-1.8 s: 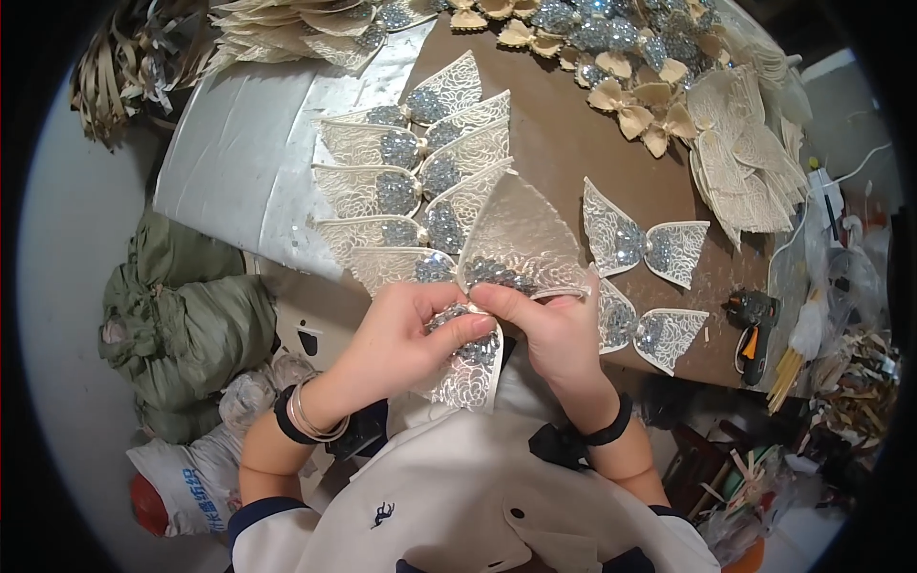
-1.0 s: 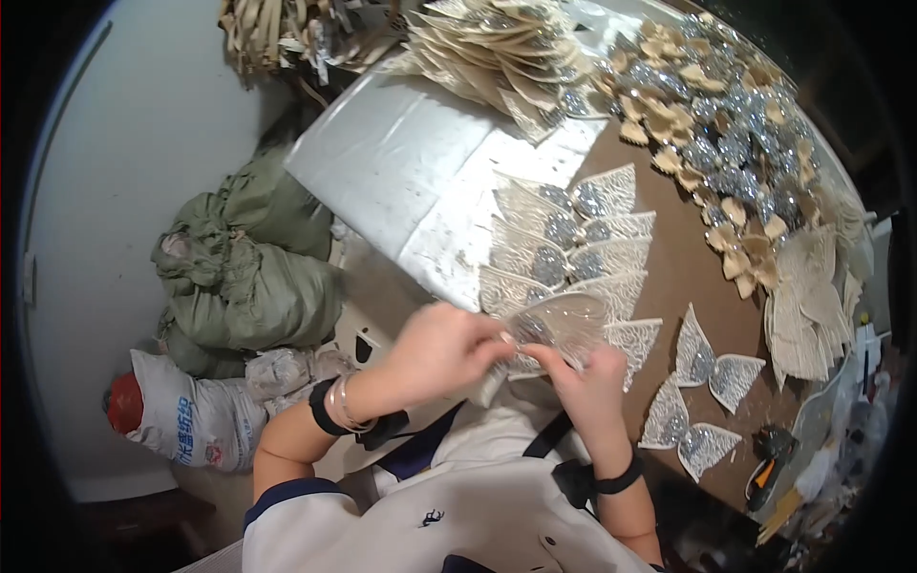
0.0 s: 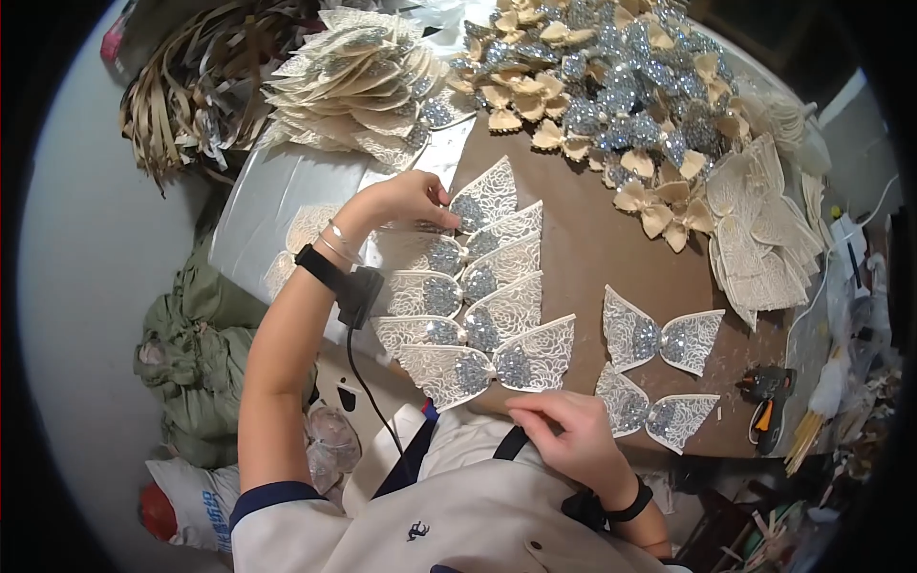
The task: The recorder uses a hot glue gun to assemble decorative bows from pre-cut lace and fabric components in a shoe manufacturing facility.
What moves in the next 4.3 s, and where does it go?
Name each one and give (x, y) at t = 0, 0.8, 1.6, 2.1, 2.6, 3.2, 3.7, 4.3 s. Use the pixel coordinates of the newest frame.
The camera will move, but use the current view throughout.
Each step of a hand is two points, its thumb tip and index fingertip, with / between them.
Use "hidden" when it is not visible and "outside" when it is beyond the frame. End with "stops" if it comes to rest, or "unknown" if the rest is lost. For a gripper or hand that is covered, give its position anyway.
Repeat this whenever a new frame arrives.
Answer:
lace bow with rhinestones: (450, 215) (441, 376) (527, 425) (478, 422) (470, 417) (450, 380) (290, 247) (285, 249)
left hand: (457, 224)/(442, 210) (457, 378)/(456, 347) (536, 445)/(516, 438) (508, 431)/(511, 416) (497, 422)/(505, 411) (441, 384)/(440, 392) (293, 258)/(273, 231) (455, 262)/(448, 248)
right hand: (520, 414)/(517, 405) (475, 375)/(460, 310) (543, 407)/(548, 384) (499, 438)/(507, 392) (488, 429)/(493, 384) (473, 372)/(481, 351) (530, 396)/(529, 375) (536, 401)/(529, 392)

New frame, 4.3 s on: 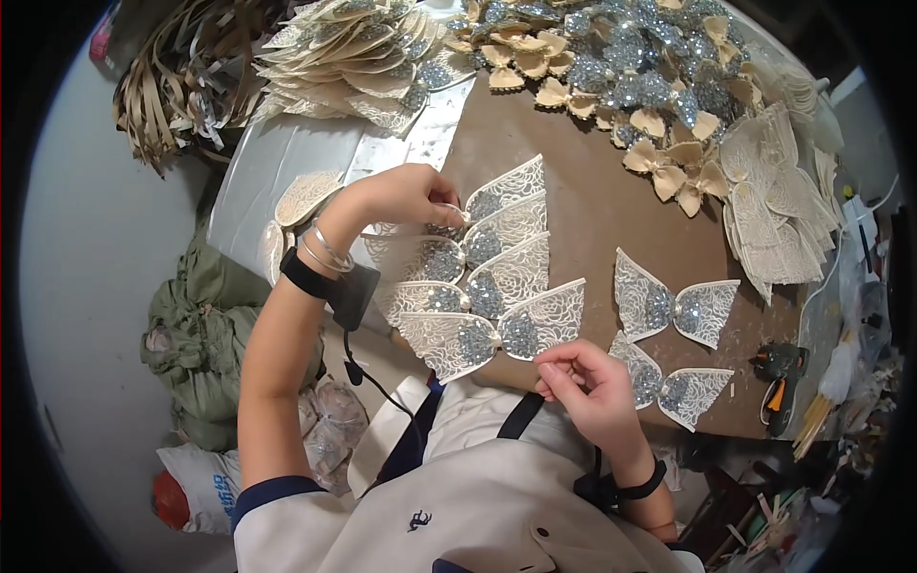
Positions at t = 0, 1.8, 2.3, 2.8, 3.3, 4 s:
lace bow with rhinestones: (466, 216) (503, 419) (438, 422) (429, 390) (427, 362) (282, 219)
left hand: (457, 227)/(449, 212) (504, 407)/(519, 394) (468, 414)/(469, 392) (453, 392)/(451, 368) (448, 376)/(443, 368) (283, 229)/(267, 212)
right hand: (544, 373)/(537, 363) (513, 431)/(513, 383) (453, 437)/(446, 397) (450, 392)/(429, 355) (437, 357)/(438, 335) (487, 389)/(497, 391)

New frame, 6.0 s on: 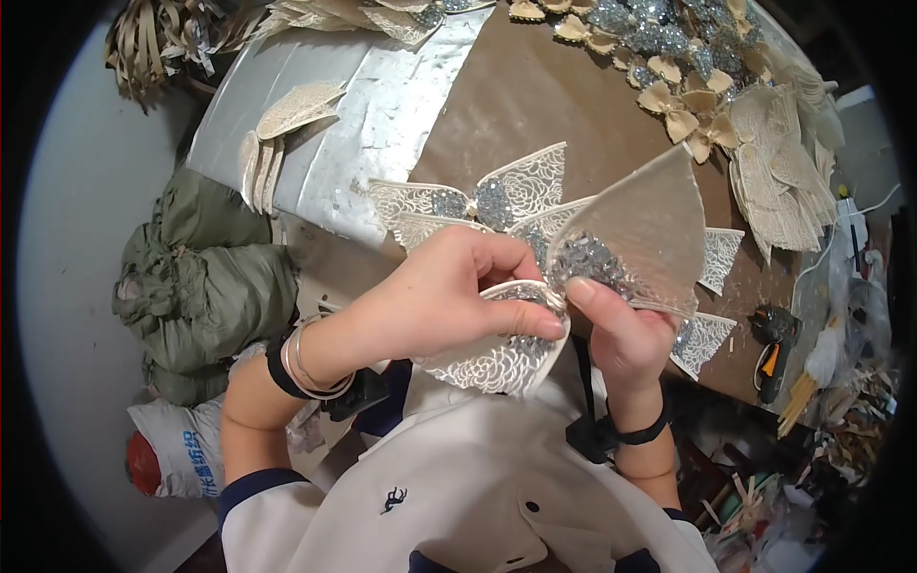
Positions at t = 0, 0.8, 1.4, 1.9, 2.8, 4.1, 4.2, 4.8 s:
lace bow with rhinestones: (557, 297) (520, 287) (428, 299) (246, 126) stops
lace bow with rhinestones: (471, 205) (471, 205) (471, 205) (471, 205) (465, 198) (549, 299) (550, 298) (506, 259)
left hand: (535, 326)/(528, 306) (523, 302)/(524, 299) (450, 295)/(454, 283) (246, 131)/(236, 111) (462, 213)/(453, 187) (545, 326)/(524, 311) (546, 325)/(525, 310) (517, 283)/(501, 286)
right hand: (579, 291)/(589, 244) (531, 292)/(537, 258) (444, 286)/(440, 235) (488, 277)/(483, 249) (532, 301)/(521, 290) (559, 313)/(567, 275) (561, 313)/(568, 276) (520, 263)/(533, 238)

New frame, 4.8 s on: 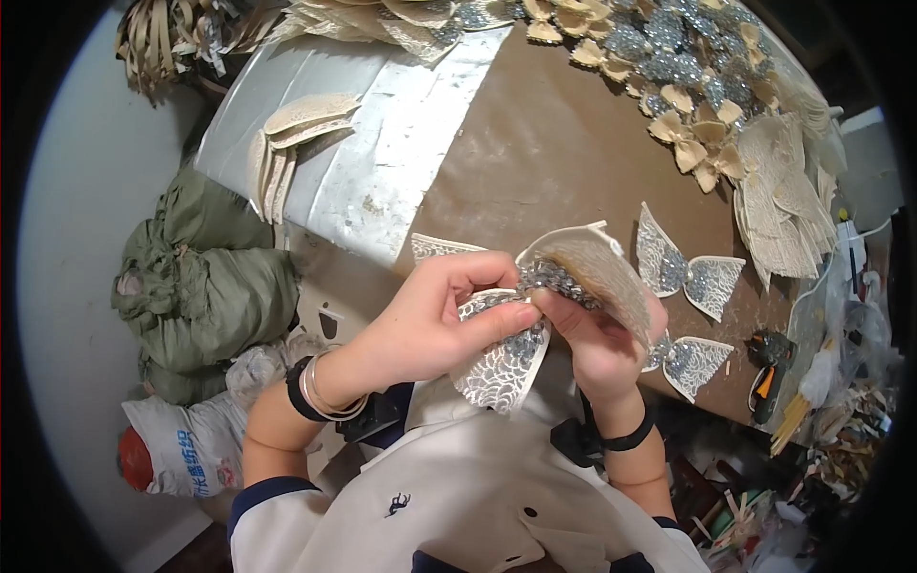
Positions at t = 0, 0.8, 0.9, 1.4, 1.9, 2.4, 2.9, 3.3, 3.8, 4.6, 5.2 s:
lace bow with rhinestones: (526, 297) (268, 134) (274, 131) (256, 124) (256, 124) (256, 124) (256, 124) (256, 124) (256, 124) (256, 124) hidden
lace bow with rhinestones: (444, 249) (444, 249) (444, 249) (444, 249) (518, 290) (536, 339) (536, 342) (548, 324) (528, 331) (216, 106) hidden
left hand: (533, 317)/(517, 318) (277, 147)/(256, 125) (296, 149)/(263, 123) (478, 240)/(476, 216) (511, 312)/(492, 275) (521, 371)/(512, 349) (541, 368)/(539, 354) (536, 337)/(540, 326) (532, 355)/(534, 343) (232, 125)/(226, 112) (621, 215)/(632, 192)
right hand: (536, 297)/(550, 274) (524, 307)/(521, 297) (542, 320)/(539, 310) (556, 353)/(557, 362) (535, 352)/(513, 337) (546, 333)/(541, 309) (563, 361)/(567, 306) (567, 323)/(572, 292) (546, 322)/(549, 293) (506, 307)/(501, 268) (614, 356)/(601, 367)

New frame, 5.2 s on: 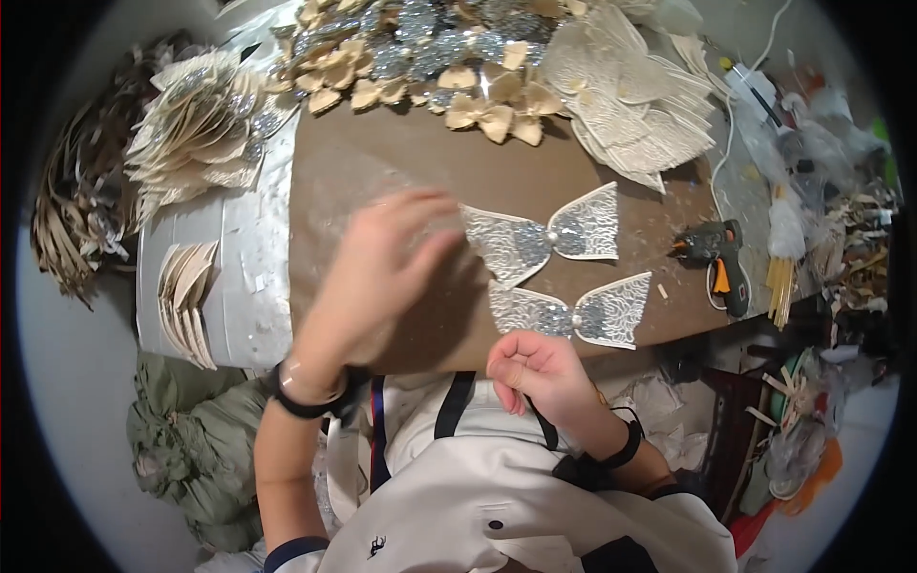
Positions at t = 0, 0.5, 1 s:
lace bow with rhinestones: (552, 236) (550, 237) (532, 244)
left hand: (434, 234)/(437, 205) (556, 251)/(535, 219) (551, 259)/(526, 224)
right hand: (498, 360)/(493, 375) (611, 309)/(590, 326) (573, 274)/(550, 249)

